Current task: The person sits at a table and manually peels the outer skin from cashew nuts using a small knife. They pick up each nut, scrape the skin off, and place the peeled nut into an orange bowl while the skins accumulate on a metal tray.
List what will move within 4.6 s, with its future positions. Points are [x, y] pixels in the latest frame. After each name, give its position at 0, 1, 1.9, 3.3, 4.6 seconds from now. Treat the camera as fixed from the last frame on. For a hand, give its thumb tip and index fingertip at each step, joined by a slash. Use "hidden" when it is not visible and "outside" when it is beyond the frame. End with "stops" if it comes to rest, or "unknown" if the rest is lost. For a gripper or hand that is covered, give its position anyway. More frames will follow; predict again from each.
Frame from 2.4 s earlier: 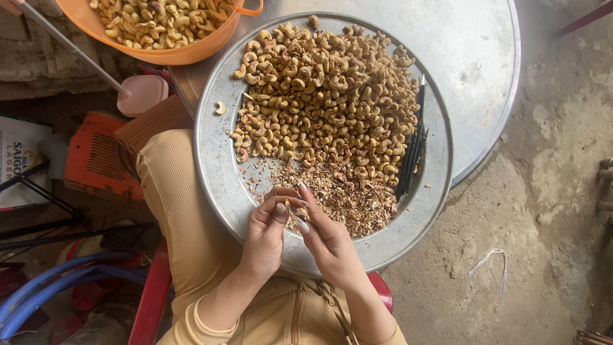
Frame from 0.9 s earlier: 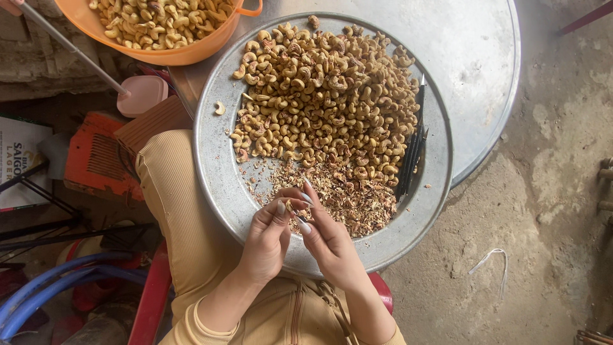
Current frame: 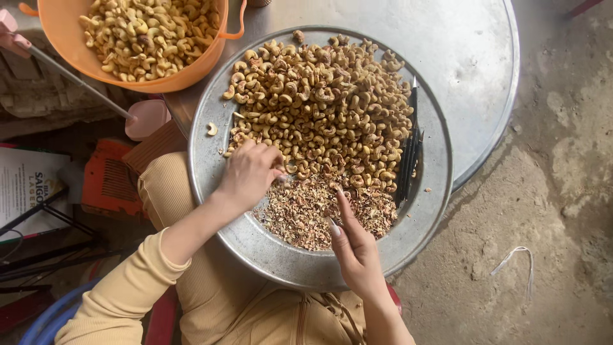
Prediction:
cashew nut: hidden hidden [292, 187] [286, 199] [287, 206]
left hand: [281, 173]/[279, 161] [290, 179]/[289, 170] [287, 194]/[298, 189] [284, 203]/[293, 194] [286, 211]/[292, 205]
right hand: [333, 230]/[342, 193] [325, 223]/[332, 187] [322, 231]/[324, 196] [310, 230]/[308, 197] [305, 225]/[298, 198]

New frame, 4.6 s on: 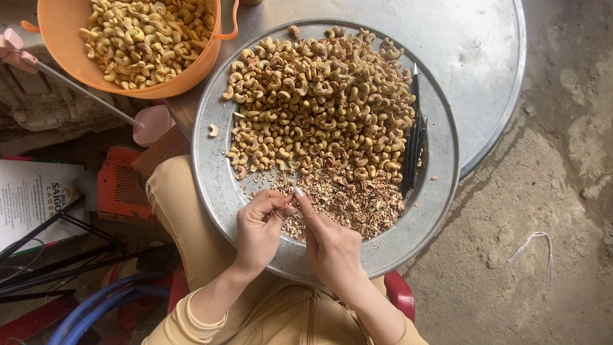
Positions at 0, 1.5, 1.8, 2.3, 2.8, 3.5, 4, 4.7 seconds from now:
small dark knife: hidden [321, 213] [318, 217] [316, 223] [303, 214] [301, 217] hidden hidden
cashew nut: hidden hidden hidden hidden [288, 192] [291, 206] stops
left hand: [289, 208]/[295, 201] [281, 167]/[281, 175] [265, 164]/[275, 156] [268, 168]/[268, 160] [285, 192]/[292, 192] [290, 208]/[302, 197] [287, 208]/[297, 208] [286, 207]/[301, 203]

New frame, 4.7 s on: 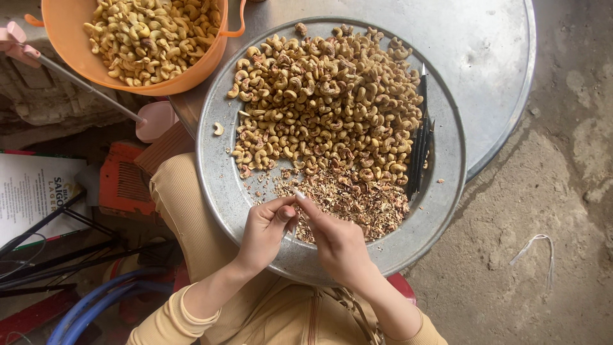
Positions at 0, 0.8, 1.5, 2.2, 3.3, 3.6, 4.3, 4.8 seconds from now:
small dark knife: hidden [321, 217] [328, 216] [336, 214] [311, 226] [338, 217] [353, 210] [350, 210]
cashew nut: [293, 207] [282, 194] [291, 209] [302, 194] hidden hidden hidden hidden
left hand: [292, 209]/[306, 204] [278, 195]/[291, 189] [280, 201]/[301, 199] [302, 203]/[300, 191] [287, 196]/[296, 213] [292, 182]/[298, 184] [316, 185]/[314, 180] [318, 188]/[326, 183]
right hand: [313, 222]/[302, 199] [319, 226]/[314, 191] [312, 228]/[301, 199] [332, 222]/[327, 192] [309, 236]/[305, 202] [331, 226]/[333, 193] [351, 220]/[345, 190] [348, 220]/[343, 190]

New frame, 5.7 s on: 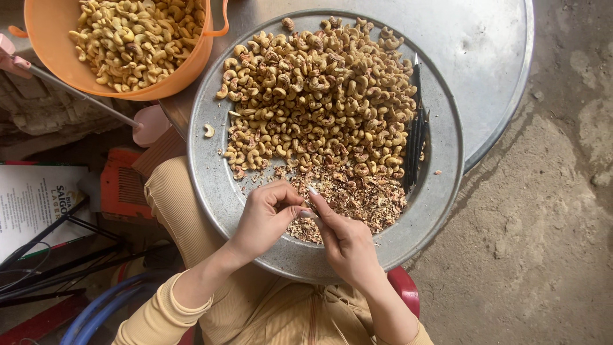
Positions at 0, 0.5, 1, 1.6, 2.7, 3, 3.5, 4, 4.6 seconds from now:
small dark knife: [317, 213] [331, 209] [336, 209] [329, 214] [329, 217] [325, 214] [320, 205] stops
cashew nut: hidden hidden hidden hidden [296, 168] [297, 184] [311, 191] [312, 196] [310, 199]
left hand: [308, 207]/[304, 210] [292, 196]/[290, 193] [141, 17]/outside [263, 170]/[260, 168] [289, 163]/[290, 165] [288, 182]/[299, 171] [304, 201]/[312, 182] [306, 204]/[316, 192] [306, 206]/[315, 192]
right hand: [318, 224]/[314, 194] [326, 220]/[326, 187] [334, 217]/[333, 187] [327, 221]/[323, 193] [328, 226]/[321, 197] [324, 224]/[321, 191] [322, 219]/[320, 184] [328, 216]/[322, 188] [323, 222]/[317, 188]

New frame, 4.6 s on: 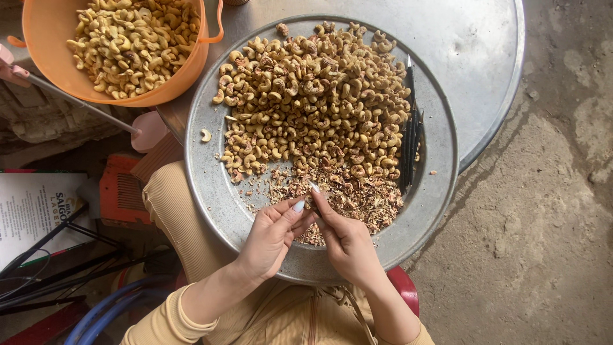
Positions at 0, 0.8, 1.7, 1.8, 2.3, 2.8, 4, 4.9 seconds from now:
small dark knife: [315, 212] [315, 215] [313, 215] [312, 215] [312, 216] [315, 217] [318, 220] [319, 225]
cashew nut: [306, 202] [305, 206] [302, 209] [302, 209] [298, 206] [297, 205] [294, 202] [299, 206]
left hand: [302, 210]/[311, 196] [299, 215]/[305, 203] [292, 215]/[295, 210] [293, 215]/[296, 210] [294, 216]/[299, 196] [289, 216]/[294, 203] [286, 214]/[297, 203] [294, 209]/[291, 202]

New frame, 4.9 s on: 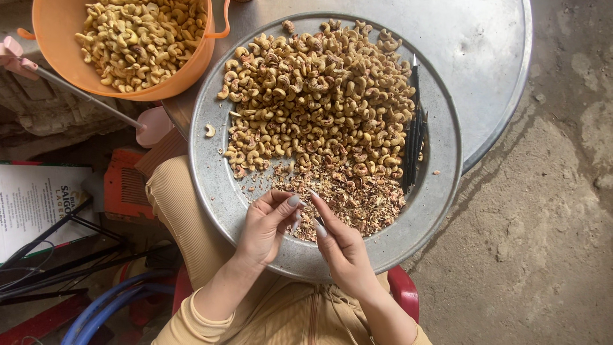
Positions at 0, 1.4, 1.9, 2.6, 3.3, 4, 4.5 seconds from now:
small dark knife: [319, 219] [339, 217] [333, 209] [293, 202] [287, 204] stops
cashew nut: hidden hidden [305, 151] [277, 188] stops
left hand: [295, 204]/[292, 197] [290, 144]/[300, 142] [300, 162]/[303, 149] [271, 196]/[294, 179] [277, 197]/[286, 186] [268, 199]/[284, 178] [267, 196]/[285, 183]
right hand: [317, 230]/[314, 197] [339, 227]/[332, 197] [333, 222]/[325, 193] [295, 214]/[290, 180] [286, 214]/[278, 178] stops

